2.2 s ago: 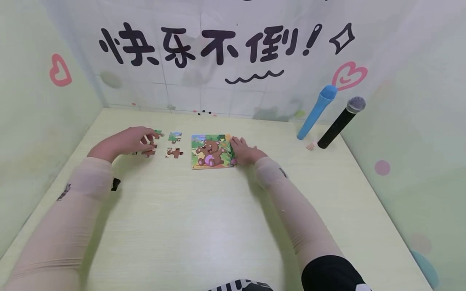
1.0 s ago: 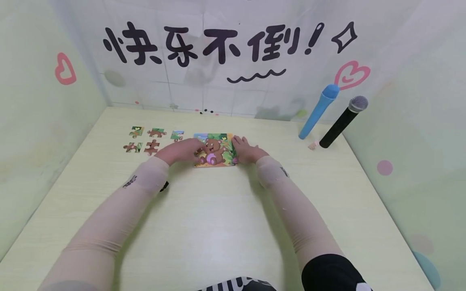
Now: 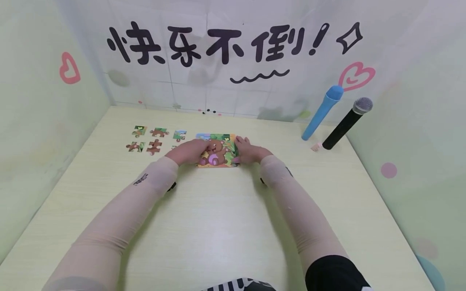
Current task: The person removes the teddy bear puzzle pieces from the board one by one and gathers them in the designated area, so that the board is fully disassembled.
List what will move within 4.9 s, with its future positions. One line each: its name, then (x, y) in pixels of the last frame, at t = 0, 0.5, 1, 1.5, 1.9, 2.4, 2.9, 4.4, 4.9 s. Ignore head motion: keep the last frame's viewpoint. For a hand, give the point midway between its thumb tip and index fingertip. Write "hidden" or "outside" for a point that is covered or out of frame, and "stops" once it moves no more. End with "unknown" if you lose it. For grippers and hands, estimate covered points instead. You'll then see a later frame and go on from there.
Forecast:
yellow corner puzzle piece with bear foot: (204, 162) (204, 162) (204, 162) (204, 162) (204, 161) (204, 161) (204, 158) (199, 157) (183, 161)
left hand: (208, 158) (207, 157) (208, 158) (207, 158) (206, 157) (207, 156) (205, 158) (194, 153) (183, 157)

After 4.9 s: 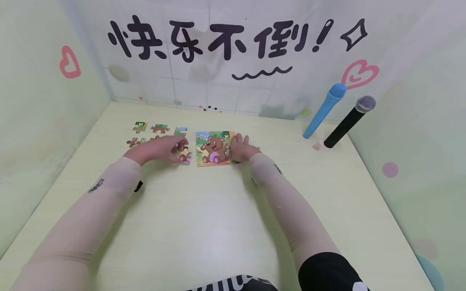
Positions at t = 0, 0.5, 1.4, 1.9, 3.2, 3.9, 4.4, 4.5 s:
yellow corner puzzle piece with bear foot: (184, 158) (176, 163) stops
left hand: (184, 154) (175, 158) (175, 156) (200, 152) (219, 155) stops

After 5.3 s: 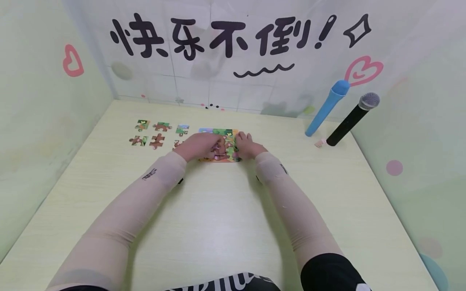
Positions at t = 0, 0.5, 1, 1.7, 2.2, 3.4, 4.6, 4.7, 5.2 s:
puzzle piece with pink bear belly and brown leg: (218, 153) (217, 152) (208, 151) (187, 149) (171, 150) (153, 158) stops
left hand: (218, 153) (214, 152) (205, 152) (186, 149) (170, 151) (150, 156) (182, 149) (187, 148) (213, 149)

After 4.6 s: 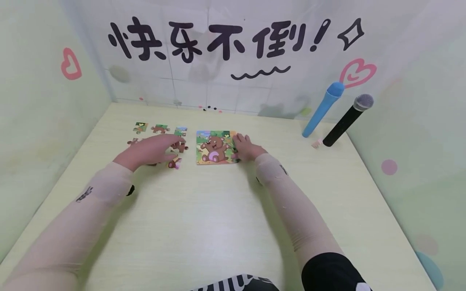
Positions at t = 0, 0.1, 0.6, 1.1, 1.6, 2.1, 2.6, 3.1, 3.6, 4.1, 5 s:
green leafy corner puzzle piece: (230, 156) (230, 156) (230, 156) (230, 156) (230, 154) (229, 154) (228, 153) (219, 154) (203, 152) (182, 146) (143, 149)
left hand: (180, 151) (186, 150) (212, 150) (226, 154) (228, 152) (229, 149) (225, 151) (216, 152) (202, 149) (177, 141) (137, 143)

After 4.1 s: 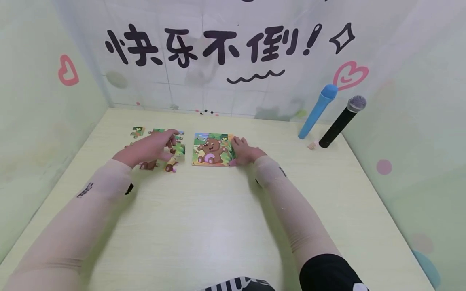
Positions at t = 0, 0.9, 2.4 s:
green leafy corner puzzle piece: (178, 150) (140, 152) (131, 161)
left hand: (174, 145) (134, 147) (130, 155)

